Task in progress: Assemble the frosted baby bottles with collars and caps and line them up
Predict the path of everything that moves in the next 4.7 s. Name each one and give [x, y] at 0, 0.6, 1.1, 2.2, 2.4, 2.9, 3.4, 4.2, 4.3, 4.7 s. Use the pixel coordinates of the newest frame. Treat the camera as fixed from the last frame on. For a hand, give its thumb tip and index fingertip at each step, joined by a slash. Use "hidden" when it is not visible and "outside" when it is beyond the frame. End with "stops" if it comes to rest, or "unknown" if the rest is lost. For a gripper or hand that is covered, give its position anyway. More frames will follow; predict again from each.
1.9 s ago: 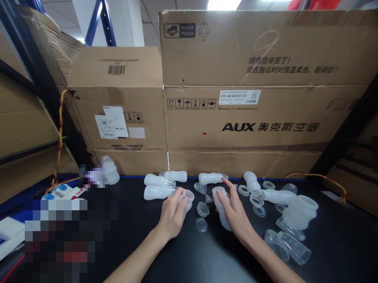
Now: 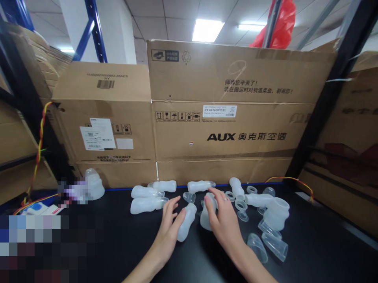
frosted baby bottle: [187, 222] [230, 216] [236, 208] [231, 199] stops
frosted baby bottle: [208, 212] [201, 204] [226, 195] [211, 184] stops
frosted baby bottle: [198, 186] [198, 186] [198, 186] [185, 185] [188, 188] [185, 224] [174, 211] [180, 219] [179, 215] [183, 219]
frosted baby bottle: [144, 205] [144, 205] [148, 216] [143, 203] stops
clear bottle cap: hidden hidden hidden hidden hidden [195, 214] [214, 195] [213, 190] [213, 190] hidden
left hand: [181, 209]/[180, 199] [170, 201]/[170, 197] [184, 218]/[186, 211] [177, 217]/[180, 202] [178, 220]/[182, 202] [184, 228]/[187, 217] [181, 213]/[178, 207] [190, 226]/[188, 214] [188, 221]/[186, 213] [189, 227]/[190, 215]
right hand: [207, 202]/[207, 192] [202, 215]/[194, 210] [204, 209]/[197, 199] [196, 206]/[187, 185] [194, 200]/[191, 186] [189, 211]/[192, 210] [209, 194]/[209, 187] [204, 189]/[206, 212] [213, 185]/[214, 204] [199, 205]/[199, 196]

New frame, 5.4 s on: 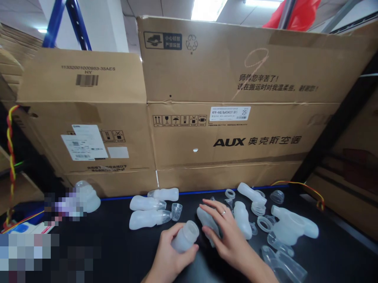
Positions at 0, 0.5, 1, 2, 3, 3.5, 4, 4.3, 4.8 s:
frosted baby bottle: [208, 223] [209, 225] [209, 224] [203, 212] [214, 218] stops
frosted baby bottle: [185, 237] [189, 241] [189, 237] hidden [187, 233] [192, 208] [198, 211] stops
frosted baby bottle: [144, 219] [144, 219] [144, 219] [144, 219] [145, 221] [167, 225] [183, 240] [191, 239] [181, 239]
clear bottle cap: [164, 216] [164, 216] [164, 216] hidden [169, 221] [178, 215] [195, 232] [211, 221] hidden
left hand: [196, 249]/[195, 237] [196, 251]/[195, 236] [196, 247]/[184, 212] [172, 222]/[172, 208] [160, 238]/[175, 213] [172, 228]/[174, 208] [188, 245]/[192, 231] [201, 245]/[195, 243] [188, 240]/[185, 237]
right hand: [205, 232]/[200, 211] [208, 227]/[204, 208] [223, 206]/[225, 190] [212, 215]/[209, 203] [191, 241]/[183, 225] [197, 211]/[196, 200] [187, 232]/[188, 233] [214, 212]/[211, 211] [224, 202]/[227, 193]

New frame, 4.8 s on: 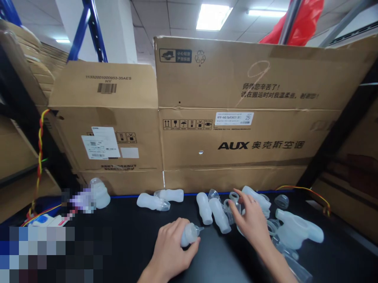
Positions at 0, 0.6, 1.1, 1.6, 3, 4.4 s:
frosted baby bottle: [188, 235] [190, 245] [176, 223] [192, 240] [192, 231] [175, 272]
frosted baby bottle: [149, 201] [149, 201] [149, 201] [149, 201] [149, 201] [167, 214]
clear bottle cap: [165, 206] [165, 206] [165, 206] [165, 206] [165, 206] [175, 210]
left hand: [194, 237]/[191, 234] [192, 250]/[195, 243] [182, 227]/[181, 223] [189, 246]/[193, 224] [191, 249]/[190, 209] [169, 215]/[167, 209]
right hand: [229, 202]/[232, 194] [194, 239]/[204, 249] [238, 198]/[239, 199] [191, 243]/[193, 218] [199, 240]/[195, 223] [168, 280]/[160, 276]

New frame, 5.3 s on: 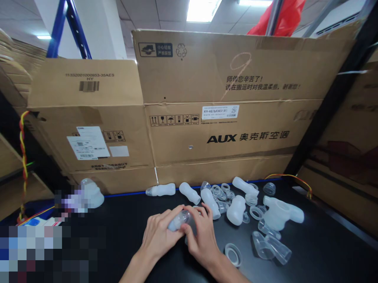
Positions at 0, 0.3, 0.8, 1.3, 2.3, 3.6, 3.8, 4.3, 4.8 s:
frosted baby bottle: [191, 234] [191, 234] [191, 234] [191, 234] [191, 234] [199, 215] [198, 211] [201, 212] [204, 214]
frosted baby bottle: [175, 222] [178, 222] [188, 227] [166, 219] [182, 231] [177, 223] [177, 223] [189, 218] [189, 212]
clear bottle cap: [185, 216] [190, 217] [200, 217] [257, 191] hidden hidden hidden hidden hidden
clear bottle cap: [150, 192] [150, 192] [150, 192] [150, 192] [150, 192] [150, 192] [150, 192] [150, 192] [155, 198]
left hand: [181, 224]/[183, 207] [183, 221]/[178, 224] [189, 224]/[189, 223] [172, 218]/[173, 221] [187, 228]/[188, 230] [178, 223]/[176, 202] [184, 225]/[179, 205] [182, 235]/[186, 205] [156, 204]/[154, 193]
right hand: [187, 224]/[184, 210] [194, 222]/[188, 209] [191, 213]/[193, 218] [262, 189]/[250, 186] [190, 223]/[194, 244] [193, 223]/[192, 204] [191, 228]/[189, 209] [193, 225]/[190, 204] [169, 271]/[162, 261]

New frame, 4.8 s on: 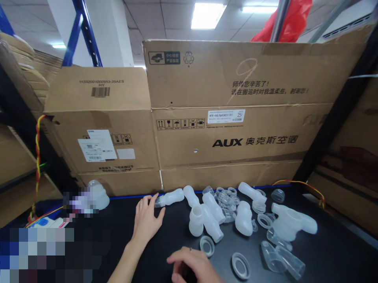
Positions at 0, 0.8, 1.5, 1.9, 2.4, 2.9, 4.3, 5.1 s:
frosted baby bottle: [173, 197] [189, 242] [196, 242] [173, 232] [184, 247] [187, 238] [177, 245] [177, 250]
clear bottle cap: [159, 202] [199, 241] [211, 239] [232, 202] hidden hidden hidden hidden
clear screw collar: hidden hidden hidden [177, 230] [190, 246] [194, 239] [185, 250] [184, 255]
left hand: [160, 207]/[159, 196] [191, 245]/[198, 227] [197, 244]/[198, 240] [174, 231]/[175, 231] [189, 243]/[188, 247] [190, 237]/[188, 232] [178, 248]/[185, 233] [178, 232]/[181, 231]
right hand: [175, 279]/[167, 268] [190, 243]/[193, 237] [208, 227]/[205, 230] [229, 199]/[229, 190] [188, 248]/[198, 261] [199, 238]/[210, 254] [177, 259]/[193, 264] [192, 267]/[191, 278]

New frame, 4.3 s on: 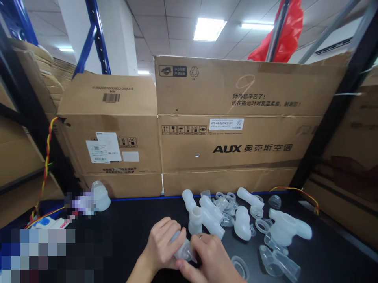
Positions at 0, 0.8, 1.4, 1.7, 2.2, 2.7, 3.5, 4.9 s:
frosted baby bottle: [196, 221] [196, 221] [196, 221] [196, 221] [196, 221] [196, 221] [193, 217] [203, 228]
frosted baby bottle: [180, 244] [180, 249] [154, 224] [168, 225] [184, 237] [183, 236] [177, 223] [188, 223]
clear screw collar: [188, 250] [187, 254] hidden hidden hidden hidden hidden [217, 261]
left hand: [181, 248]/[187, 234] [181, 232]/[184, 231] [162, 214]/[159, 216] [171, 220]/[170, 223] [179, 239]/[183, 227] [179, 237]/[183, 223] [184, 221]/[175, 214] [191, 238]/[177, 204]
right hand: [181, 257]/[194, 264] [195, 265]/[193, 276] [227, 198]/[234, 189] [215, 218]/[211, 209] [192, 255]/[196, 261] [198, 249]/[197, 247] [198, 226]/[200, 212] [238, 203]/[233, 199]

